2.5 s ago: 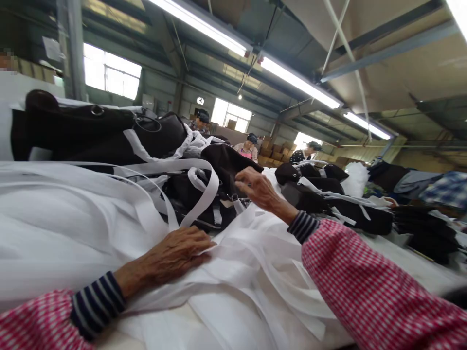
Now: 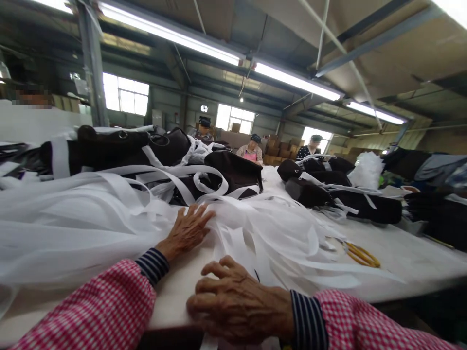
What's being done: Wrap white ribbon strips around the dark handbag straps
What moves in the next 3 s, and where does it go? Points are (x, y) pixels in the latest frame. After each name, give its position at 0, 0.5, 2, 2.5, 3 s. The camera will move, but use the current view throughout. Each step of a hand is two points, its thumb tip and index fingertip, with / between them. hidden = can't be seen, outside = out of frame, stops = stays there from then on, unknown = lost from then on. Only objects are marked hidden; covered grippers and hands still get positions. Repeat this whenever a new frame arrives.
bunch of white ribbon strips: (266, 233) (277, 225) (255, 209) (255, 209) (294, 222)
black handbag: (236, 173) (236, 173) (157, 209) (156, 204) (155, 197)
left hand: (206, 227)/(214, 214) (214, 237)/(235, 228) unknown
right hand: (205, 318)/(207, 299) (246, 245)/(243, 244) (144, 201)/(142, 200) (201, 302)/(195, 266) (271, 244)/(261, 241)

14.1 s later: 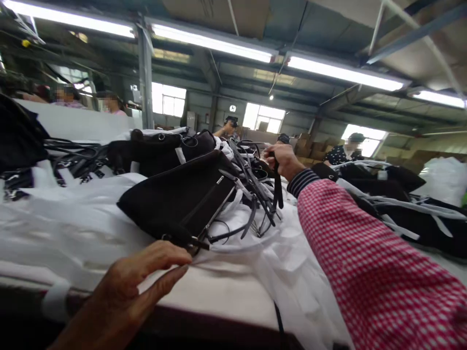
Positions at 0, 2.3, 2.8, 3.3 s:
dark handbag strap: hidden (243, 244) (221, 208) (221, 216)
white ribbon strip: hidden outside (238, 320) (219, 324)

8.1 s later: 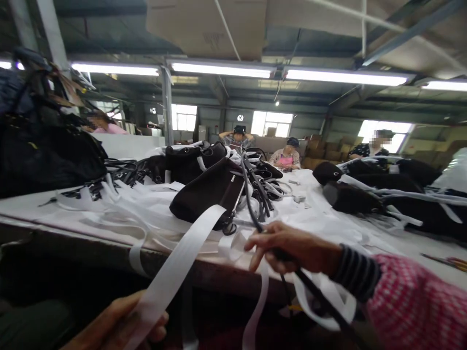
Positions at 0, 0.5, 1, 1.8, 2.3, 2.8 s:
dark handbag strap: (271, 245) (230, 252) (217, 253) (214, 262) (201, 246) (205, 246)
white ribbon strip: hidden (151, 291) (172, 291) (190, 305) (195, 327) (195, 329)
right hand: (249, 234)/(247, 249) (210, 226)/(218, 228) (187, 261)/(203, 265) (197, 219)/(197, 228) (181, 167)/(191, 181) (188, 164)/(196, 184)

